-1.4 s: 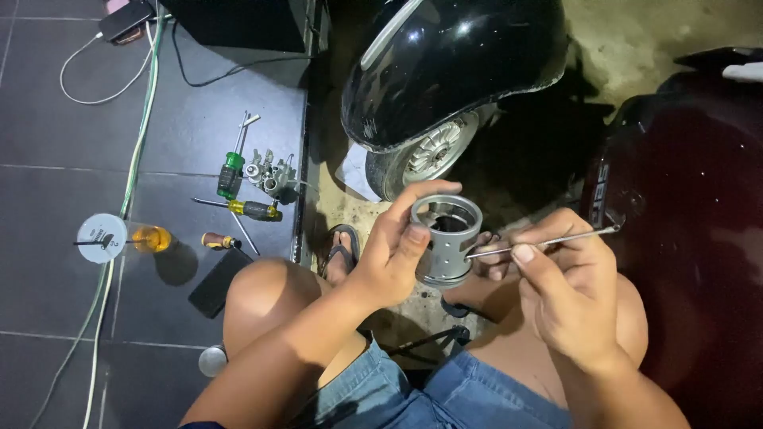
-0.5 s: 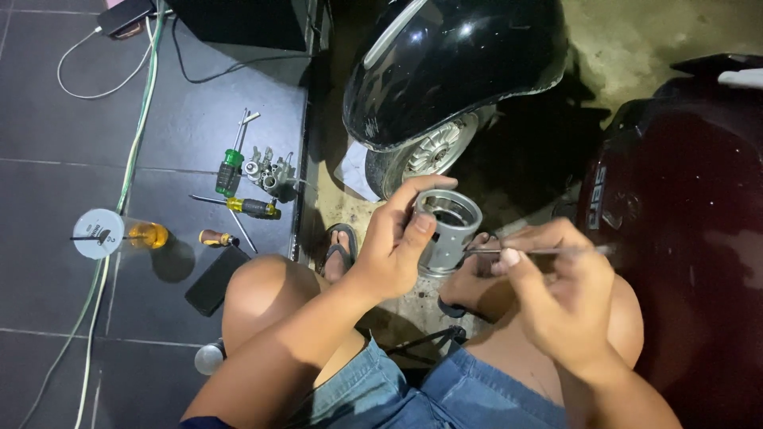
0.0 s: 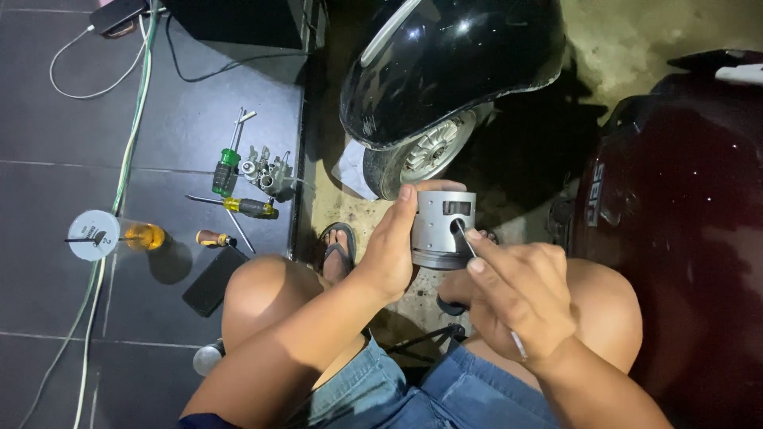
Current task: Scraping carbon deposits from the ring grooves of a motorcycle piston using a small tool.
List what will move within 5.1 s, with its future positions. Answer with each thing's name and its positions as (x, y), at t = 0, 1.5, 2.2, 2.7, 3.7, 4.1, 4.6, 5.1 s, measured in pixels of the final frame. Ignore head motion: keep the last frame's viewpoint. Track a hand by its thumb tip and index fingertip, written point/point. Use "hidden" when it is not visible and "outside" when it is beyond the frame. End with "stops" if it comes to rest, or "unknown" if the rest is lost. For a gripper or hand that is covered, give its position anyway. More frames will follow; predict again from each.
silver motorcycle piston: (444, 229) (438, 219) (437, 222) (436, 216) (439, 215) (438, 215) (427, 208) (441, 221)
thin metal scraping pick: (491, 290) (490, 280) (517, 265) (493, 270) (486, 267) (517, 239) (480, 280) (483, 269)
left hand: (406, 187)/(460, 193) (408, 184)/(443, 178) (424, 206)/(444, 175) (420, 195)/(441, 167) (406, 179)/(455, 179) (426, 187)/(453, 173) (404, 173)/(442, 174) (416, 183)/(450, 187)
right hand: (458, 275)/(477, 263) (475, 270)/(476, 255) (480, 252)/(482, 253) (483, 253)/(481, 254) (487, 273)/(464, 242) (483, 232)/(480, 236) (474, 257)/(463, 251) (465, 254)/(471, 250)

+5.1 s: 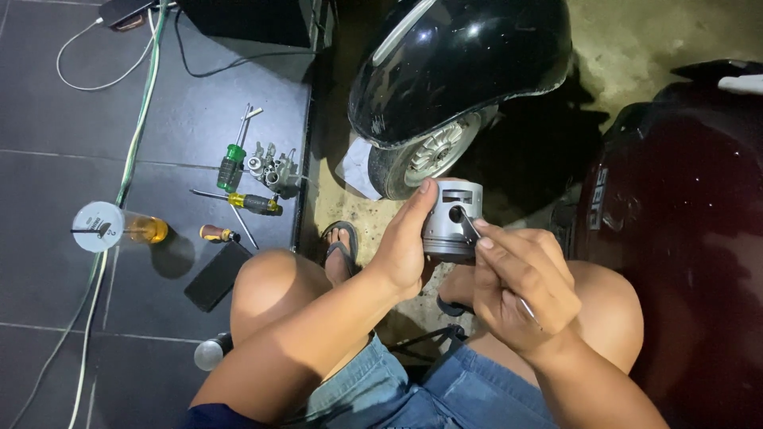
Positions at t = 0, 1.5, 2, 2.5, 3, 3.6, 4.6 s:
thin metal scraping pick: (496, 266) (540, 228) (487, 269) (535, 229) (487, 264) (509, 245) (558, 251)
left hand: (428, 181)/(461, 186) (456, 208)/(460, 175) (430, 180)/(456, 179) (445, 191)/(458, 173) (431, 180)/(453, 180) (440, 186)/(472, 185) (461, 205)/(459, 175)
right hand: (478, 251)/(485, 246) (510, 227)/(510, 230) (487, 240)/(463, 240) (510, 229)/(507, 228) (482, 236)/(466, 236) (489, 238)/(487, 240) (527, 238)/(523, 238)

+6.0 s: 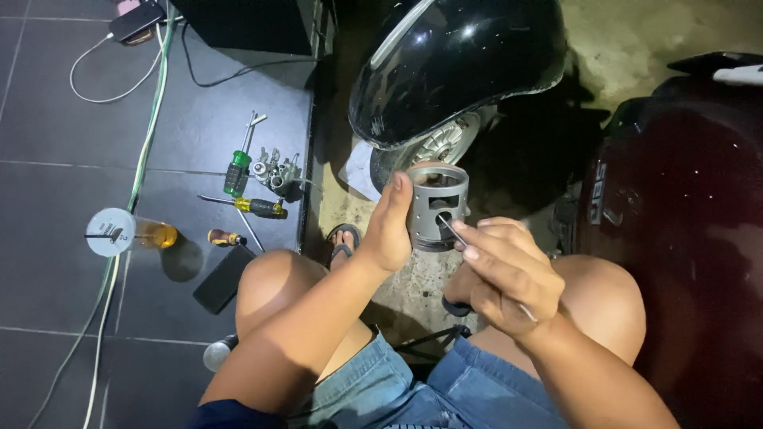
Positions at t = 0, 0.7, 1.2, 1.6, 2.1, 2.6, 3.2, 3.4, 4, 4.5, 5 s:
thin metal scraping pick: (488, 268) (525, 235) (492, 272) (486, 280) (503, 276) (483, 289) (507, 257) (527, 245) (483, 262) (483, 260) (523, 217)
left hand: (397, 182)/(447, 177) (429, 185)/(454, 167) (405, 174)/(451, 170) (412, 186)/(444, 167) (414, 197)/(452, 173) (411, 180)/(463, 185) (437, 205)/(444, 170) (441, 214)/(446, 171) (409, 163)/(453, 180) (416, 167)/(439, 170) (446, 195)/(451, 176)
right hand: (465, 277)/(462, 261) (500, 230)/(498, 233) (482, 262)/(464, 253) (481, 259)/(467, 257) (481, 270)/(479, 270) (471, 280)/(469, 267) (488, 252)/(486, 249) (497, 241)/(501, 244) (465, 264)/(466, 247) (481, 235)/(466, 235) (498, 221)/(495, 221)

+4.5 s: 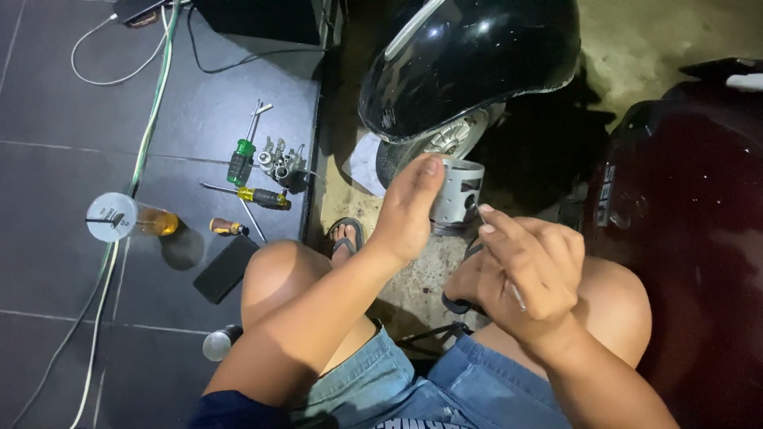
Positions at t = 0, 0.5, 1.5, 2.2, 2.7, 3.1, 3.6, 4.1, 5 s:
thin metal scraping pick: (501, 256) (541, 214) (528, 239) (486, 265) (530, 214) (497, 264) (519, 234) (544, 219) (545, 232)
left hand: (433, 161)/(453, 165) (466, 189)/(469, 171) (446, 180)/(454, 154) (426, 161)/(456, 153) (434, 162)/(458, 152) (435, 166)/(450, 149) (431, 172)/(457, 152) (455, 198)/(453, 159) (457, 194)/(453, 158)
right hand: (500, 231)/(484, 231) (515, 218)/(512, 218) (500, 228)/(485, 232) (485, 256)/(456, 235) (508, 214)/(501, 214) (489, 248)/(462, 229) (506, 228)/(500, 229) (512, 221)/(503, 223) (516, 228)/(502, 231)

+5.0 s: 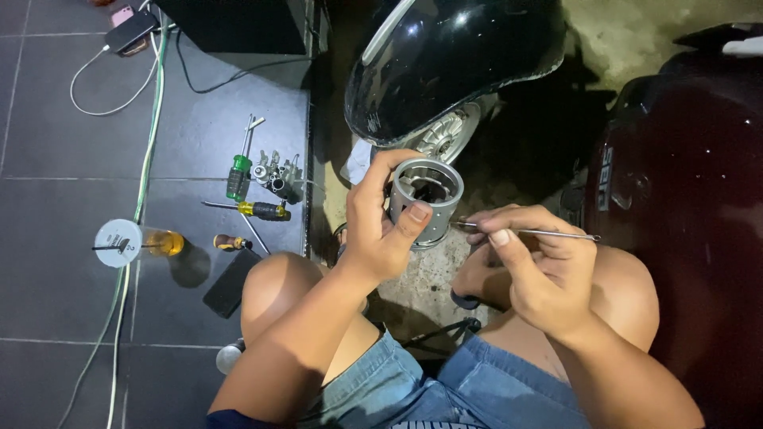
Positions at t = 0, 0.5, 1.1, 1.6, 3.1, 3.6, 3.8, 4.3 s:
silver motorcycle piston: (427, 201) (437, 207) (436, 203) (427, 204) (416, 182) (408, 179) (410, 177) (423, 203)
thin metal scraping pick: (526, 230) (528, 218) (516, 200) (534, 189) (462, 244) (422, 301) (417, 320) (536, 252)
left hand: (428, 201)/(427, 163) (444, 208)/(436, 167) (425, 195)/(441, 168) (410, 191)/(433, 164) (387, 168)/(406, 145) (365, 163)/(398, 151) (366, 164)/(373, 146) (391, 179)/(432, 164)
right hand: (496, 228)/(483, 232) (496, 223)/(482, 224) (510, 208)/(498, 202) (539, 197)/(528, 189) (453, 254)/(433, 240) (418, 296)/(398, 278) (411, 311)/(396, 293) (512, 241)/(507, 238)

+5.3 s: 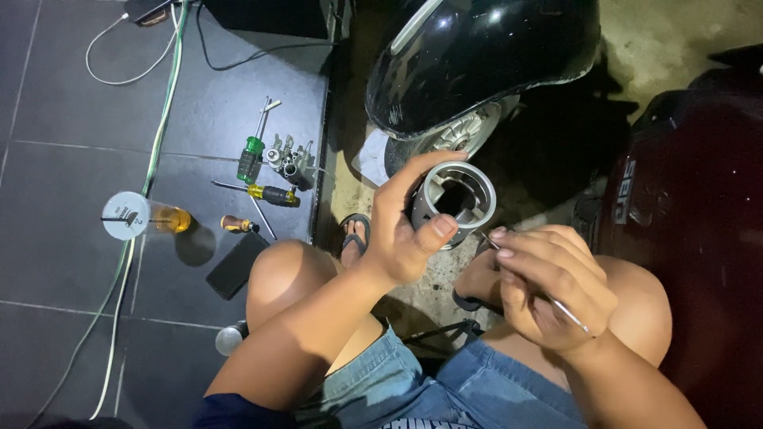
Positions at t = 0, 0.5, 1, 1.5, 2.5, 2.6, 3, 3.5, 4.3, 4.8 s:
silver motorcycle piston: (454, 204) (461, 202) (464, 202) (453, 202) (471, 229) (472, 231) (476, 234) (477, 232) (447, 193) (444, 188)
thin metal scraping pick: (535, 282) (531, 283) (525, 260) (532, 225) (521, 286) (522, 286) (522, 278) (546, 269) (555, 259) (521, 262)
left hand: (449, 218)/(460, 159) (464, 224)/(467, 161) (485, 225)/(474, 159) (438, 191)/(465, 157) (440, 177)/(509, 189) (441, 177)/(512, 192) (452, 177)/(513, 195) (477, 202)/(507, 195) (428, 162)/(458, 155) (437, 181)/(445, 139)
right hand: (507, 274)/(504, 256) (500, 272)/(497, 257) (503, 244)/(492, 243) (513, 229)/(507, 224) (496, 276)/(502, 270) (498, 279)/(502, 265) (500, 273)/(500, 266) (518, 271)/(508, 269) (530, 244)/(534, 246) (499, 257)/(499, 250)

